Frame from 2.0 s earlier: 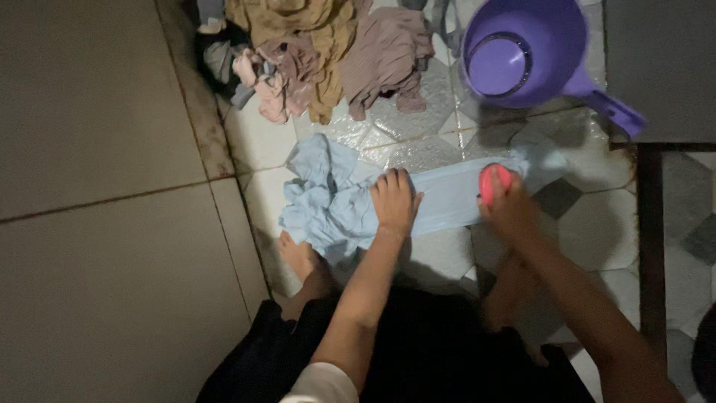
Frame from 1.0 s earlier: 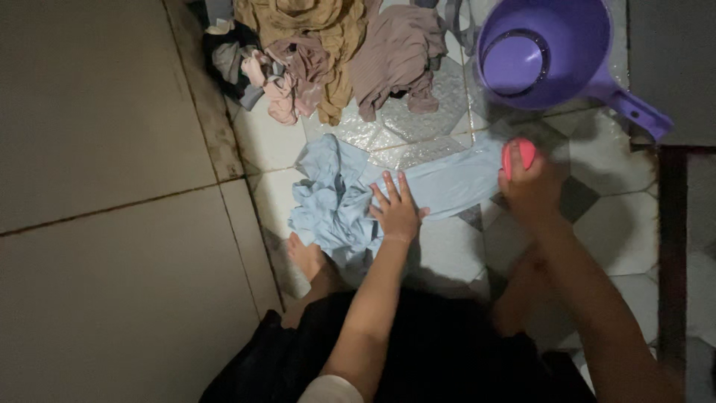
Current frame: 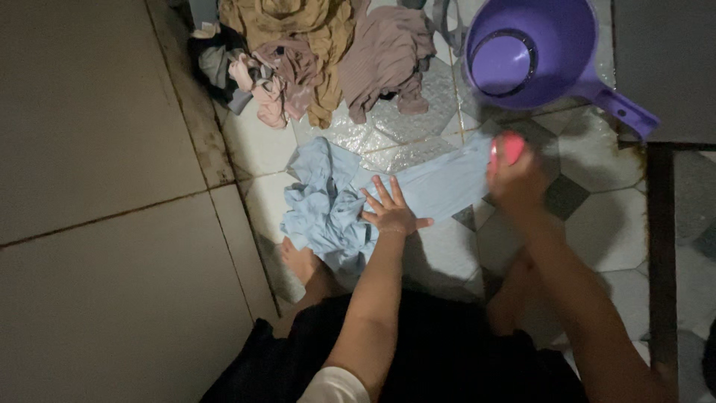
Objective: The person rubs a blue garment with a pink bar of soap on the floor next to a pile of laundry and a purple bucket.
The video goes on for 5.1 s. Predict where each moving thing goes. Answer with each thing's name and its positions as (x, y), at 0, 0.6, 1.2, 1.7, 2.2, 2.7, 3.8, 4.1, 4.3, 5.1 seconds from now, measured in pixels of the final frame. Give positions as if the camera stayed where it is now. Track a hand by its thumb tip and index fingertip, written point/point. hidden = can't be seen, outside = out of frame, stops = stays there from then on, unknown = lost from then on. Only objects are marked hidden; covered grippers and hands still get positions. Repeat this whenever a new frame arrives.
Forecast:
light blue garment: (356, 205) (354, 202) (357, 203) (357, 204) (356, 204) (356, 202) (355, 201) (353, 198) (356, 199) (360, 231)
pink oval soap-like scrubber: (507, 151) (471, 183) (409, 199) (420, 188) (431, 191) (449, 190) (410, 200) (523, 130) (522, 175) outside
left hand: (434, 224)/(390, 177) (417, 191)/(408, 185) (427, 224)/(403, 193) (435, 223)/(404, 192) (437, 228)/(403, 191) (436, 241)/(401, 189) (432, 247)/(401, 188) (431, 248)/(400, 187) (431, 241)/(401, 185) (447, 269)/(439, 261)
right hand: (489, 167)/(500, 143) (456, 205)/(461, 172) (420, 216)/(408, 190) (434, 194)/(431, 178) (443, 209)/(433, 193) (451, 208)/(446, 187) (416, 207)/(424, 190) (491, 163)/(509, 145) (509, 186)/(522, 161) (418, 260)/(427, 239)

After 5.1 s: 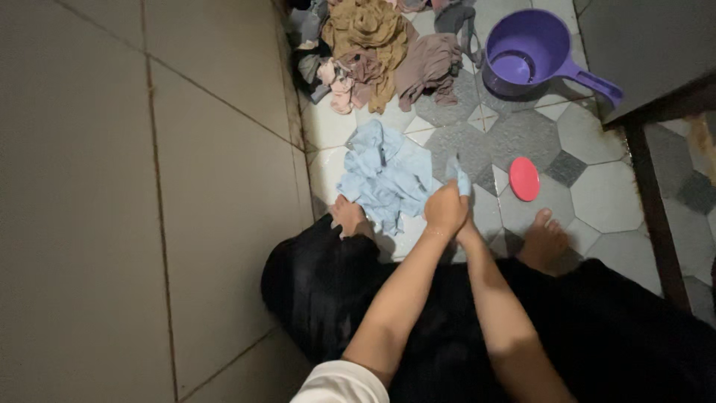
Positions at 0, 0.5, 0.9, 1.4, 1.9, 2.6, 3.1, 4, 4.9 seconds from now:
light blue garment: (392, 174) (386, 168) (396, 164) (409, 170) (413, 171) (450, 193) (458, 202) (439, 182) (442, 193)
left hand: (460, 194)/(454, 191) (431, 192)/(421, 180) (403, 196)/(401, 181) (429, 200)/(398, 182) (389, 180)/(389, 171) (431, 178)/(428, 187) (455, 185)/(444, 181) (424, 175)/(421, 180) (405, 174)/(438, 194)
right hand: (437, 206)/(444, 192) (436, 202)/(442, 189) (445, 186)/(447, 185) (506, 165)/(485, 164) (515, 165)/(507, 157) (541, 162)/(530, 159) (538, 169)/(526, 168) (485, 180)/(485, 176) (483, 193)/(487, 183)

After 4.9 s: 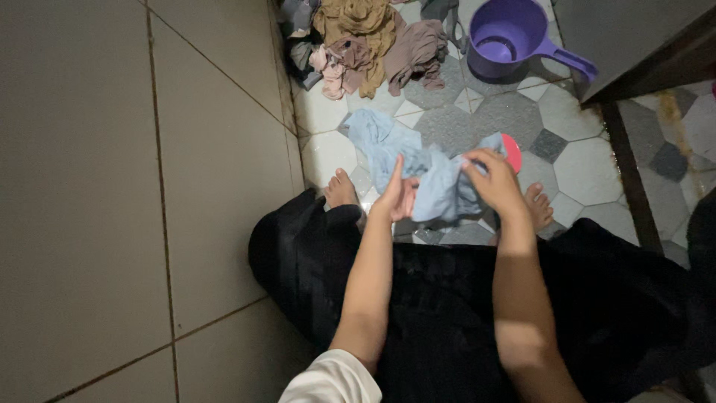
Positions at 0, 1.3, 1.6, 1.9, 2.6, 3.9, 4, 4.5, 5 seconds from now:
light blue garment: (427, 170) (441, 115) (446, 113) (427, 114) (425, 93) (401, 115) (401, 118) (398, 117) (395, 115)
pink oval soap-like scrubber: (511, 152) (511, 152) (511, 152) (511, 152) (511, 152) (481, 137) (479, 148) (494, 168) (494, 168)
left hand: (393, 156)/(425, 176) (360, 48)/(361, 51) (347, 56)/(345, 59) (347, 81)/(345, 83) (392, 75)/(387, 46) (394, 159)/(378, 141) (397, 159)/(380, 152) (393, 164)/(386, 166) (397, 140)/(398, 144)
right hand: (464, 165)/(467, 156) (539, 106)/(545, 105) (537, 118)/(553, 103) (533, 134)/(534, 130) (485, 86)/(504, 48) (470, 171)/(474, 147) (466, 173)/(473, 150) (443, 176)/(447, 173) (429, 187)/(439, 178)

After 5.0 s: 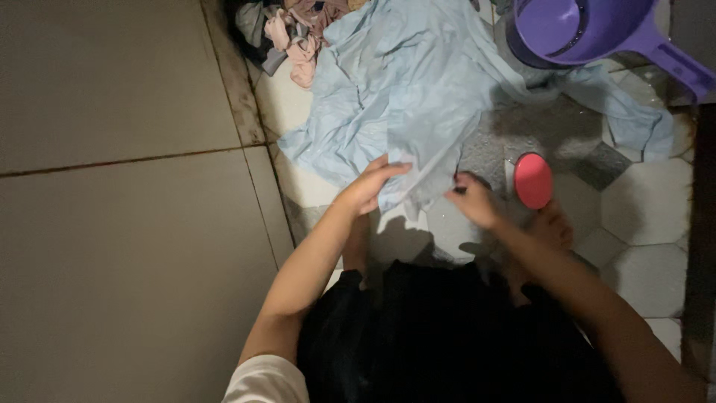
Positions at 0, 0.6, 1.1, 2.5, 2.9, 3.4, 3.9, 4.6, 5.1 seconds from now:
light blue garment: (403, 98) (400, 100) (407, 113) (429, 124) (428, 127) (426, 121) (426, 125) (452, 107) (435, 110)
pink oval soap-like scrubber: (533, 180) (533, 180) (533, 180) (533, 180) (533, 180) (533, 180) (525, 182) (514, 185) (545, 147)
left hand: (406, 167)/(407, 155) (410, 158)/(407, 138) (382, 173)/(375, 153) (427, 150)/(409, 118) (395, 159)/(393, 110) (435, 86)/(426, 70) (462, 90)/(456, 83) (446, 195)/(447, 176) (414, 223)/(420, 208)
right hand: (445, 197)/(458, 179) (474, 183)/(476, 161) (504, 208)/(497, 202) (639, 112)/(643, 115) (590, 135)/(601, 139) (562, 144)/(572, 134) (526, 186)/(519, 179) (510, 198)/(522, 167) (536, 151)/(556, 129)

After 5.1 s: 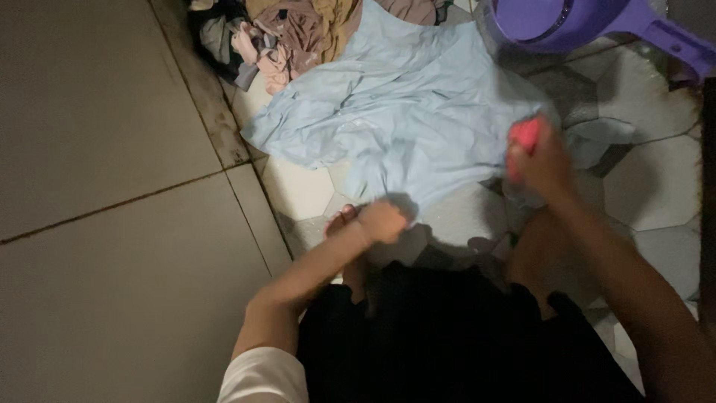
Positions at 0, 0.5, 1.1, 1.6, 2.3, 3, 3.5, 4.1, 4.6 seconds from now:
light blue garment: (408, 114) (399, 125) (411, 135) (401, 137) (400, 118) (388, 99) (403, 101) (409, 109) (409, 110)
pink oval soap-like scrubber: (524, 143) (522, 177) (498, 148) (485, 168) (495, 166) (486, 138) (486, 138) (486, 138) (471, 130)
purple bucket with handle: (557, 16) (557, 16) (557, 16) (557, 16) (557, 16) outside outside stops
left hand: (397, 231)/(403, 214) (439, 125)/(416, 93) (428, 236)/(409, 223) (409, 236)/(378, 234) (463, 167)/(434, 146) (458, 62)/(423, 55) (472, 59)/(464, 47) (393, 148)/(376, 139) (414, 217)/(399, 229)
right hand: (514, 148)/(533, 123) (517, 160)/(539, 140) (486, 158)/(506, 135) (474, 179)/(485, 150) (493, 185)/(511, 165) (508, 28)/(501, 40) (491, 46)/outside (486, 44)/(506, 27) (481, 142)/(470, 97)

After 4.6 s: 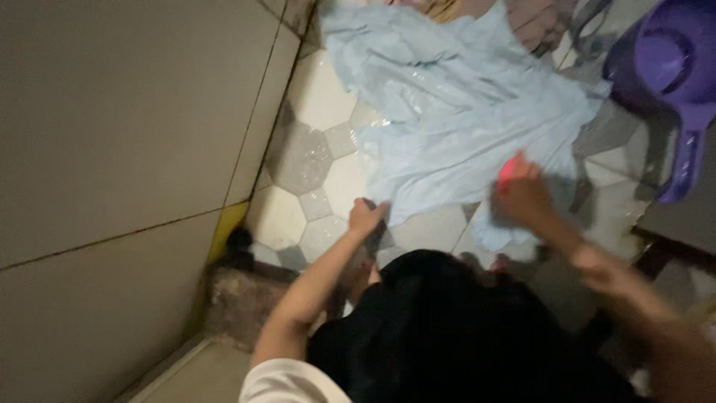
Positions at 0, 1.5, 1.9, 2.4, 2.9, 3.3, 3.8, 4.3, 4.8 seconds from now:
light blue garment: (464, 118) (463, 146) (457, 141) (478, 132) (481, 138) (463, 141) (427, 124) (447, 126) (437, 127)
pink oval soap-like scrubber: (511, 175) (448, 193) (407, 194) (458, 174) (396, 206) (352, 218) (418, 177) (467, 153) (464, 166)
left hand: (388, 204)/(365, 204) (357, 160)/(343, 156) (329, 164)/(322, 155) (375, 215)/(364, 207) (396, 177)/(387, 165) (365, 178)/(357, 167) (319, 131)/(300, 120) (369, 215)/(361, 215) (382, 209)/(382, 191)
right hand: (495, 187)/(517, 148) (433, 201)/(455, 174) (386, 209)/(398, 190) (441, 184)/(459, 160) (382, 220)/(391, 195) (345, 235)/(349, 206) (407, 194)/(422, 167) (455, 167)/(480, 143) (364, 179)/(382, 149)

